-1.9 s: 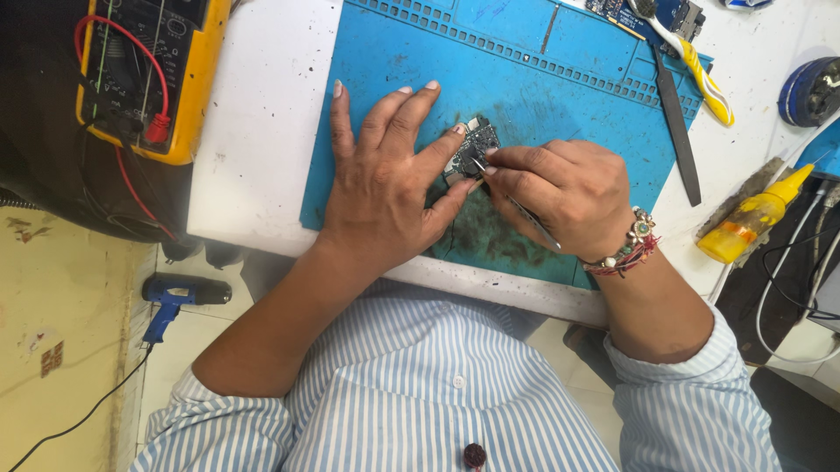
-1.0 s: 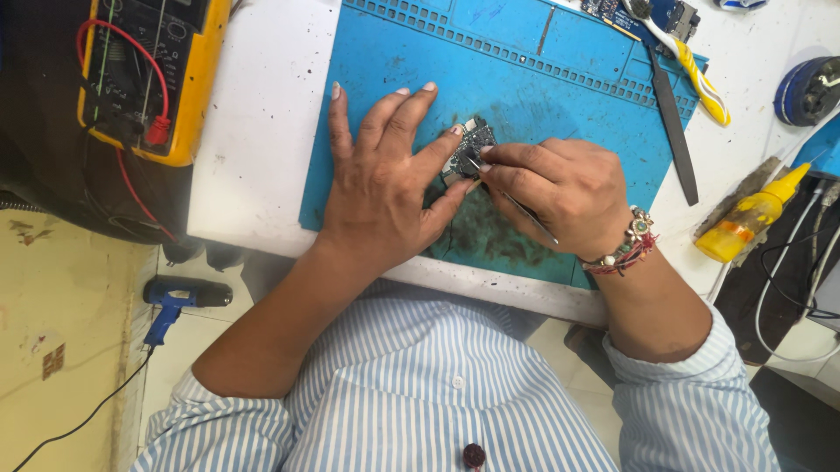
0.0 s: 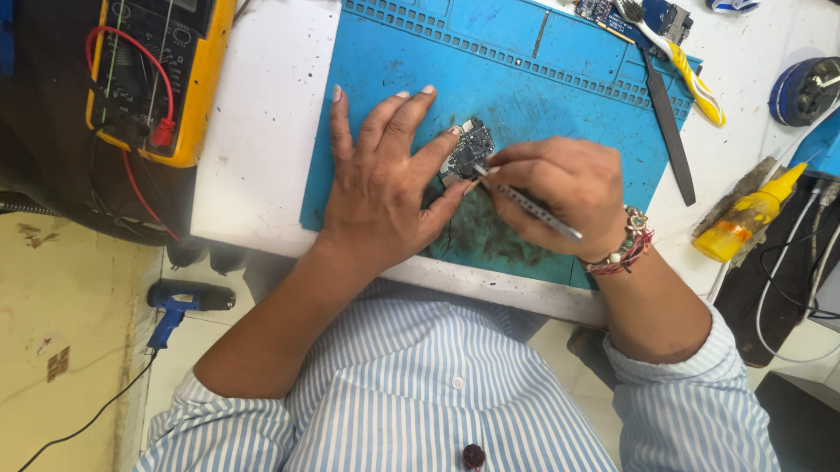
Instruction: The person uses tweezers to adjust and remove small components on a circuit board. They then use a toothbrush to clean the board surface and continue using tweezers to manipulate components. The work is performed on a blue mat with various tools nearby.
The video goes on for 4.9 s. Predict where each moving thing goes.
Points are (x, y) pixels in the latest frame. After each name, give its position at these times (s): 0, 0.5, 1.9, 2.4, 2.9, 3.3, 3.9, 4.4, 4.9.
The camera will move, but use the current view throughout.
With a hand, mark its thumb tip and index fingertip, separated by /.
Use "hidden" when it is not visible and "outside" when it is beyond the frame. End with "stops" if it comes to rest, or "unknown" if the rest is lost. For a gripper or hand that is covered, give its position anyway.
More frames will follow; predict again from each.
curved metal tweezers: (526, 203) (526, 202) (535, 180) (533, 179) (533, 182) stops
left hand: (467, 188)/(452, 132) (467, 194)/(462, 184) (465, 183)/(443, 130) stops
right hand: (495, 186)/(500, 176) (485, 204)/(499, 188) (505, 172)/(500, 159) (502, 175)/(498, 160) (502, 178)/(500, 162) (506, 178)/(502, 164) (496, 175)/(501, 157) stops

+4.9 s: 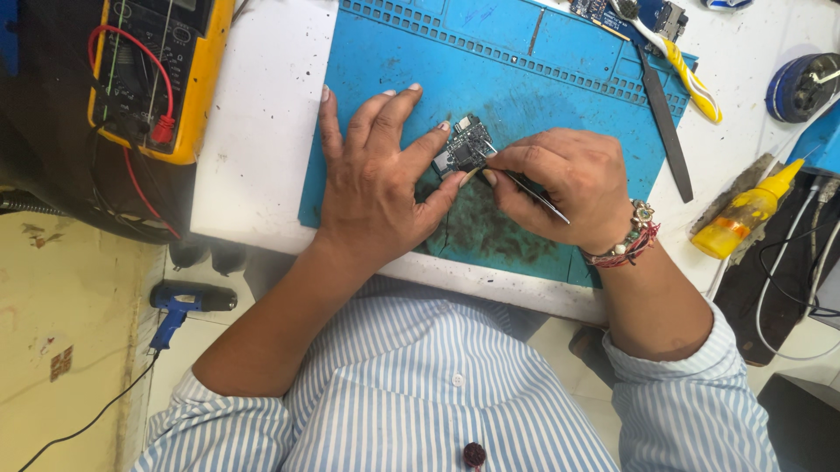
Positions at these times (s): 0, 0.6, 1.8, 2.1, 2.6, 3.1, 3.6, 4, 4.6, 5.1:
curved metal tweezers: (525, 184) (526, 190) (561, 147) (565, 142) (558, 145) (543, 157) (522, 167) (513, 189) (534, 175) (531, 175)
small dark circuit board: (462, 148) (461, 148) (467, 164) (463, 163) (458, 155) (457, 148) stops
left hand: (461, 180)/(442, 129) (461, 179)/(440, 129) (466, 207)/(463, 134) (469, 200)/(464, 122) (462, 188)/(456, 109) (462, 181)/(449, 107) (458, 179)/(447, 107) (457, 174)/(454, 133) (457, 173)/(438, 144) (463, 181)/(431, 116)
right hand: (492, 175)/(495, 160) (497, 180)/(494, 169) (534, 124)/(542, 116) (536, 120)/(545, 111) (529, 125)/(538, 116) (510, 144)/(519, 130) (498, 165)/(501, 146) (486, 187)/(484, 165) (505, 163)/(511, 144) (499, 165)/(505, 146)

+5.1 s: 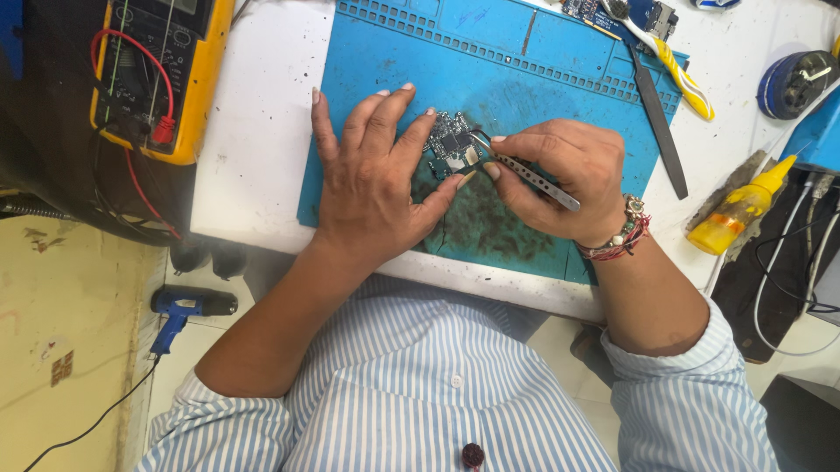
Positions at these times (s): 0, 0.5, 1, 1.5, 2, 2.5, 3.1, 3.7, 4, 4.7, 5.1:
curved metal tweezers: (528, 174) (525, 175) (520, 179) (519, 180) (519, 179) (529, 159) (536, 152) (526, 158) stops
right hand: (496, 165)/(501, 145) (493, 169)/(498, 148) (490, 175)/(494, 151) (487, 176)/(493, 153) (489, 175)/(492, 151) (504, 152)/(507, 134) (504, 148)/(500, 133) (496, 163)/(490, 141) (502, 162)/(494, 143) stops

